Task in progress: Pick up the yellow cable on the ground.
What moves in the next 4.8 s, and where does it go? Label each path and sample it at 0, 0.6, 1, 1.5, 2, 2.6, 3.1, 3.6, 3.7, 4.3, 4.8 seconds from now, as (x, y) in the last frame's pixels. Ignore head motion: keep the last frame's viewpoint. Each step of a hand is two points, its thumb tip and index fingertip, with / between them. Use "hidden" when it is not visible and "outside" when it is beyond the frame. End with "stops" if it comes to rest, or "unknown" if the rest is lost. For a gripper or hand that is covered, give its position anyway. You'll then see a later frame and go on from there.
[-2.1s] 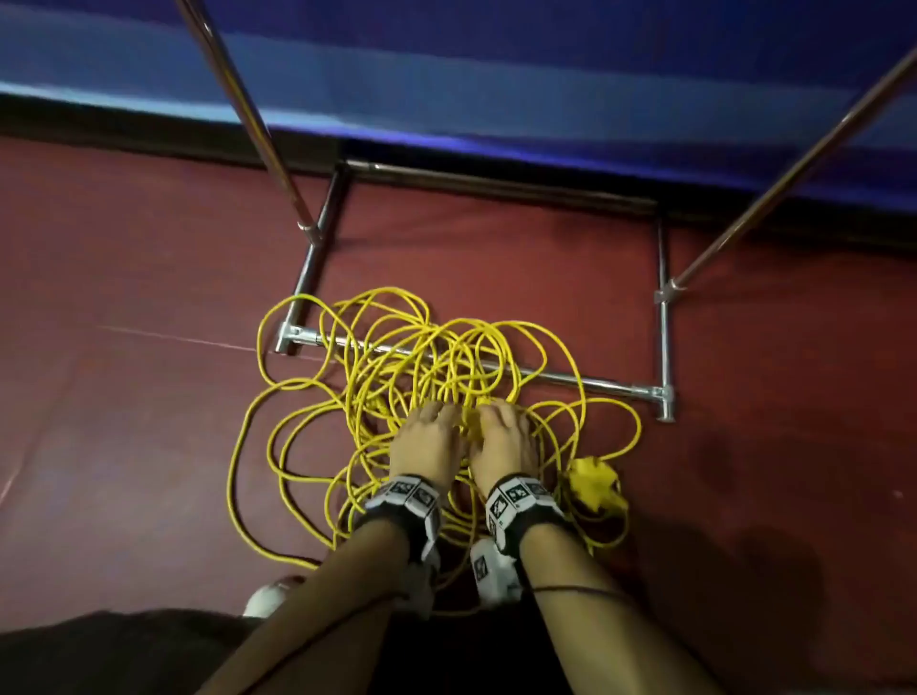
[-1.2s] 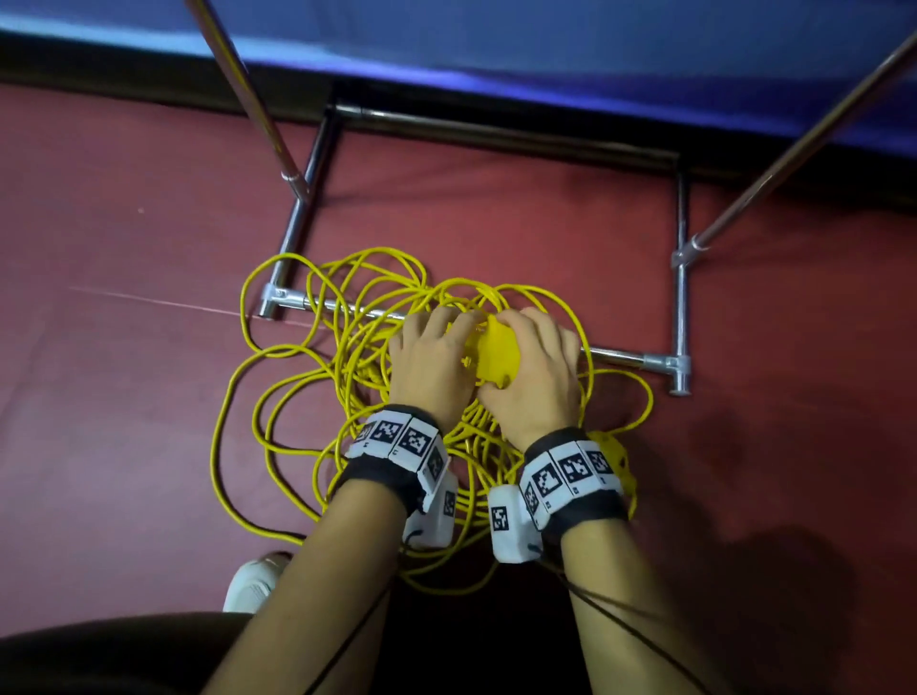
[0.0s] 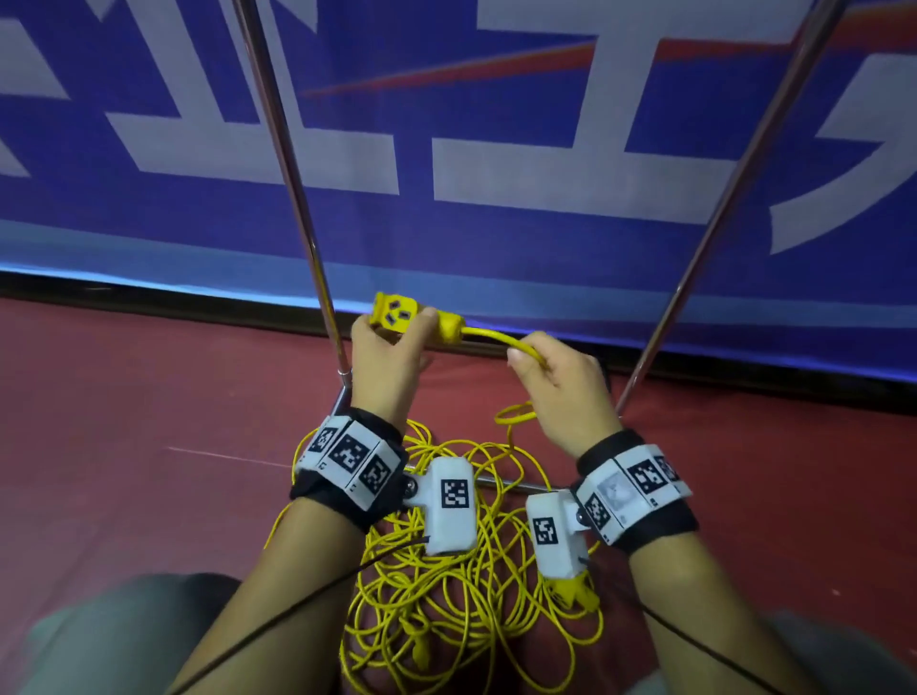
yellow extension cable with sockets: (456, 559) (478, 575) (460, 562) (454, 579) (466, 580) (455, 580) (461, 585) (464, 575) (465, 578) (460, 593) (455, 599)
left hand: (436, 311)/(405, 315) (486, 331)/(479, 364) (472, 356)/(472, 350) (495, 357)/(495, 367) (457, 370)/(464, 387) (454, 332)/(469, 347) (546, 416)/(510, 306) (485, 326)/(486, 324) (479, 322)/(484, 325) (455, 326)/(489, 343) (483, 331)/(491, 328)
right hand: (515, 348)/(517, 365) (523, 380)/(513, 343) (554, 372)/(524, 347) (506, 373)/(502, 375) (543, 337)/(538, 340) (522, 342)/(532, 355) (559, 320)/(544, 357) (530, 337)/(519, 326) (532, 333)/(519, 323) (521, 350)/(511, 336) (490, 376)/(514, 356)

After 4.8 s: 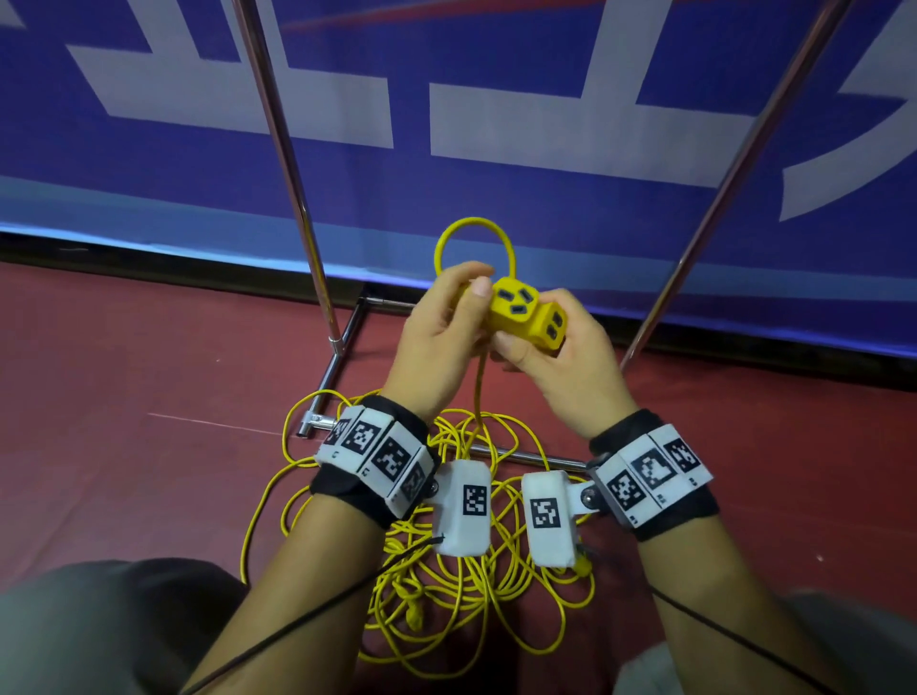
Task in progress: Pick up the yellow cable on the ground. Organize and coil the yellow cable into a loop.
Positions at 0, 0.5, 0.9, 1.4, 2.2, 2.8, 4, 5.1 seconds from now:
yellow extension cable with sockets: (456, 562) (455, 531) (455, 513) (461, 546) (448, 538) (447, 542) (453, 535) (433, 524)
left hand: (489, 284)/(496, 282) (410, 289)/(420, 283) (376, 298)/(381, 299) (460, 306)/(479, 326) (411, 350)/(409, 397) (424, 276)/(402, 326) (477, 289)/(446, 345) (371, 329)/(372, 371)
right hand: (495, 333)/(520, 312) (592, 281)/(614, 286) (672, 281)/(689, 290) (516, 311)/(540, 265) (492, 337)/(488, 334) (536, 350)/(540, 362) (512, 305)/(505, 304) (539, 396)/(524, 395)

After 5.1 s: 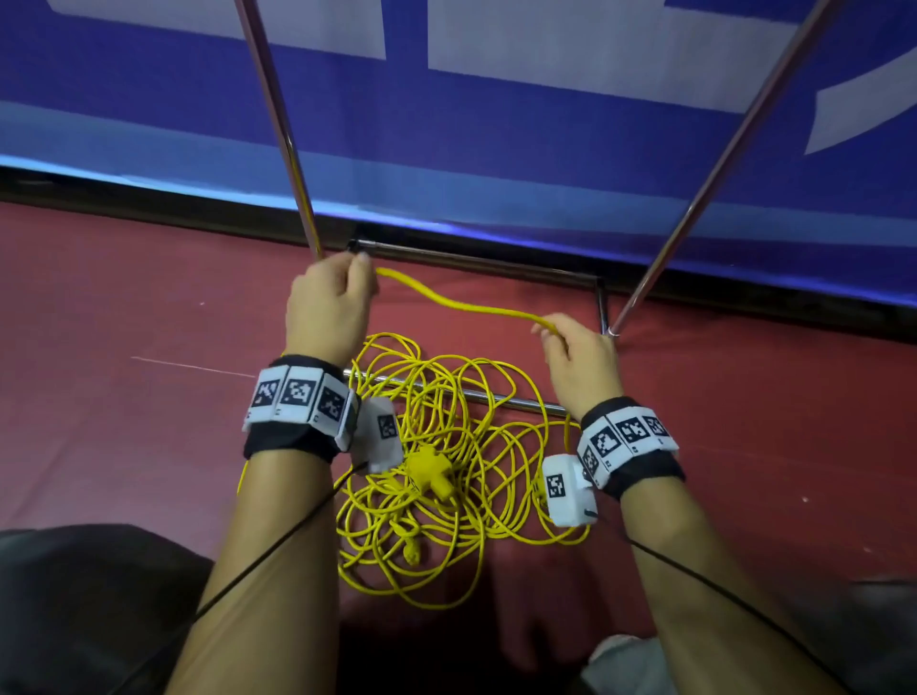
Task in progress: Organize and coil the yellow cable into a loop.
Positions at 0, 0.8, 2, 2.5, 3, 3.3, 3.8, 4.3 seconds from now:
yellow extension cable with sockets: (433, 461) (445, 461) (448, 470) (452, 499) (453, 470) (454, 471) (453, 489) (482, 472)
left hand: (364, 253)/(367, 301) (354, 268)/(373, 305) (406, 271)/(413, 319) (425, 223)/(420, 287) (391, 273)/(418, 299) (433, 274)/(441, 304) (403, 220)/(406, 271) (503, 300)/(491, 326)
right hand: (546, 332)/(529, 331) (586, 342)/(572, 332) (534, 341)/(531, 361) (518, 336)/(516, 345) (560, 297)/(549, 291) (537, 305)/(525, 296) (524, 363)/(516, 378) (536, 292)/(524, 299)

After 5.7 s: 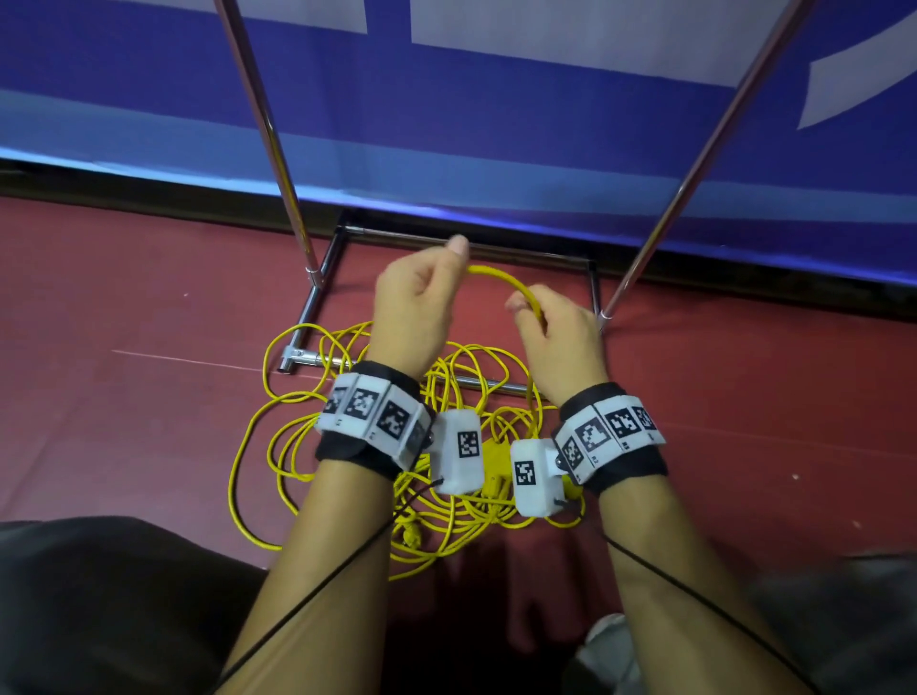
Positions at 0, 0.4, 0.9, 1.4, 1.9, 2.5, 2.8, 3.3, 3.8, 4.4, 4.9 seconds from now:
yellow extension cable with sockets: (451, 497) (459, 446) (465, 449) (466, 447) (471, 452) (455, 493) (453, 452) (473, 456) (481, 454) (466, 452) (483, 455)
left hand: (449, 234)/(437, 301) (430, 260)/(439, 307) (374, 214)/(385, 277) (419, 237)/(446, 295) (378, 211)/(394, 272) (446, 231)/(432, 294) (402, 257)/(411, 319) (403, 217)/(403, 286) (463, 245)/(469, 315) (374, 233)/(368, 295) (457, 250)/(447, 314)
right hand: (522, 312)/(514, 324) (533, 313)/(523, 309) (522, 351)/(531, 376) (537, 294)/(532, 300) (543, 331)/(535, 337) (526, 324)/(512, 318) (561, 319)/(548, 319) (541, 334)/(535, 348) (514, 293)/(509, 296) (510, 358)/(511, 376) (505, 312)/(502, 317)

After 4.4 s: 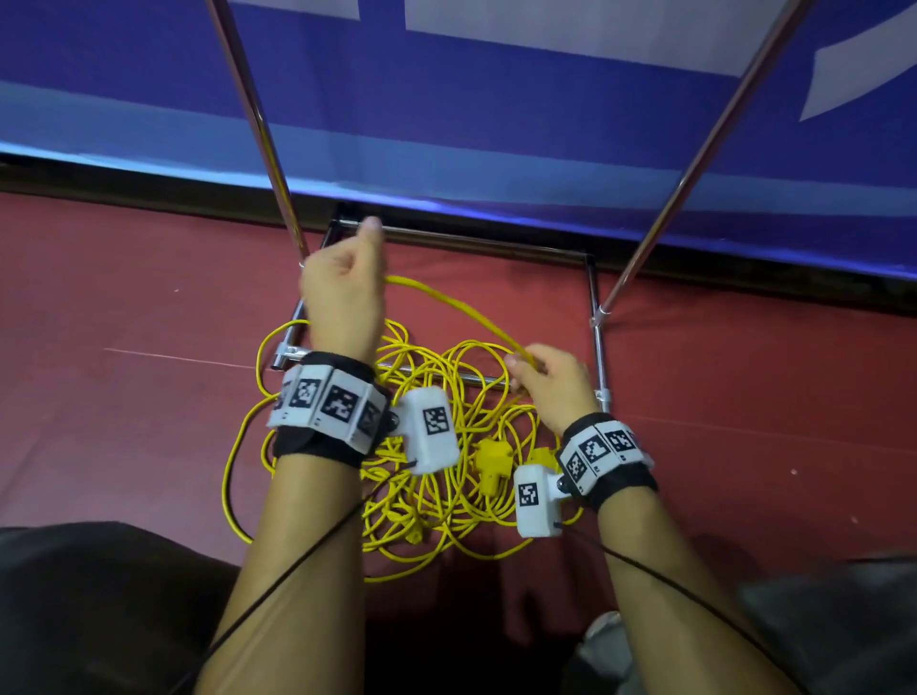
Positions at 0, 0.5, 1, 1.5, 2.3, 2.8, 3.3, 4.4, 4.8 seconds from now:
yellow extension cable with sockets: (464, 453) (481, 457) (453, 454) (463, 457) (451, 453) (453, 453) (453, 455) (445, 453) (452, 498)
left hand: (367, 228)/(362, 293) (454, 246)/(444, 312) (421, 253)/(433, 305) (421, 226)/(425, 267) (380, 268)/(391, 296) (468, 283)/(456, 330) (404, 251)/(411, 292) (385, 272)/(392, 306) (450, 246)/(436, 305)
right hand: (509, 356)/(509, 374) (503, 309)/(500, 314) (518, 303)/(509, 309) (508, 321)/(503, 329) (511, 337)/(511, 356) (502, 320)/(497, 322) (516, 351)/(509, 351) (528, 334)/(522, 339) (519, 324)/(508, 321)

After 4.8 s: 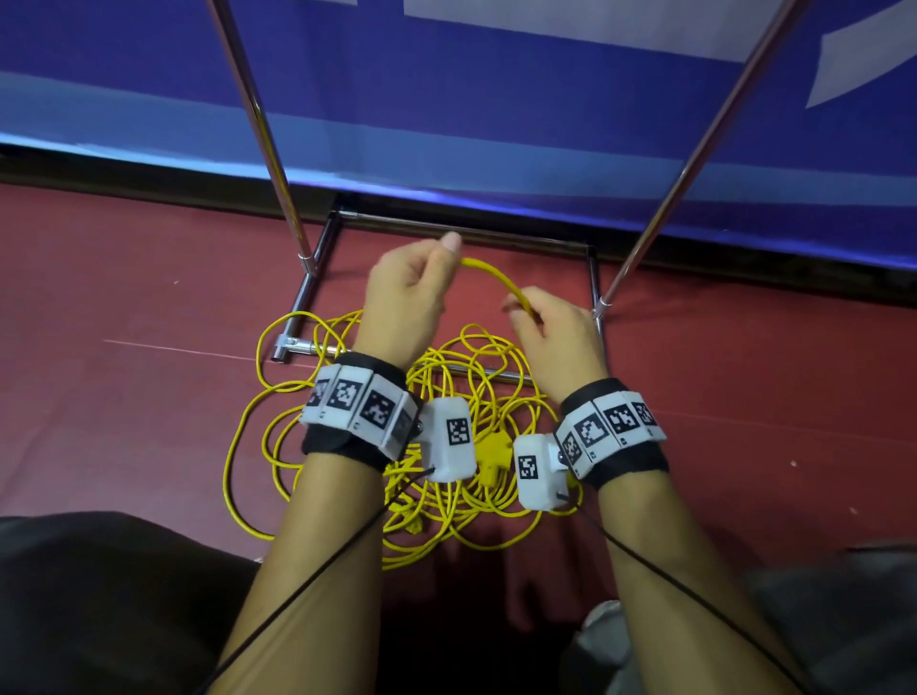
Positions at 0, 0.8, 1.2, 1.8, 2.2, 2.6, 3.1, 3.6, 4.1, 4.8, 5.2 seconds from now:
yellow extension cable with sockets: (450, 487) (457, 490) (451, 445) (471, 448) (482, 448) (454, 446) (455, 492) (455, 445) (452, 440) (478, 445) (445, 442)
left hand: (447, 235)/(434, 294) (447, 212)/(451, 284) (416, 248)/(431, 303) (392, 217)/(407, 273) (489, 248)/(475, 312) (396, 233)/(411, 288) (474, 218)/(464, 280) (436, 264)/(440, 320) (359, 254)/(371, 284) (485, 256)/(468, 309) (376, 245)/(393, 283)
right hand: (517, 314)/(506, 311) (519, 302)/(507, 298) (527, 305)/(518, 309) (528, 332)/(523, 340) (522, 278)/(505, 265) (537, 323)/(530, 339) (514, 289)/(500, 284) (526, 290)/(517, 286) (531, 343)/(533, 359) (516, 288)/(498, 272) (537, 328)/(530, 336)

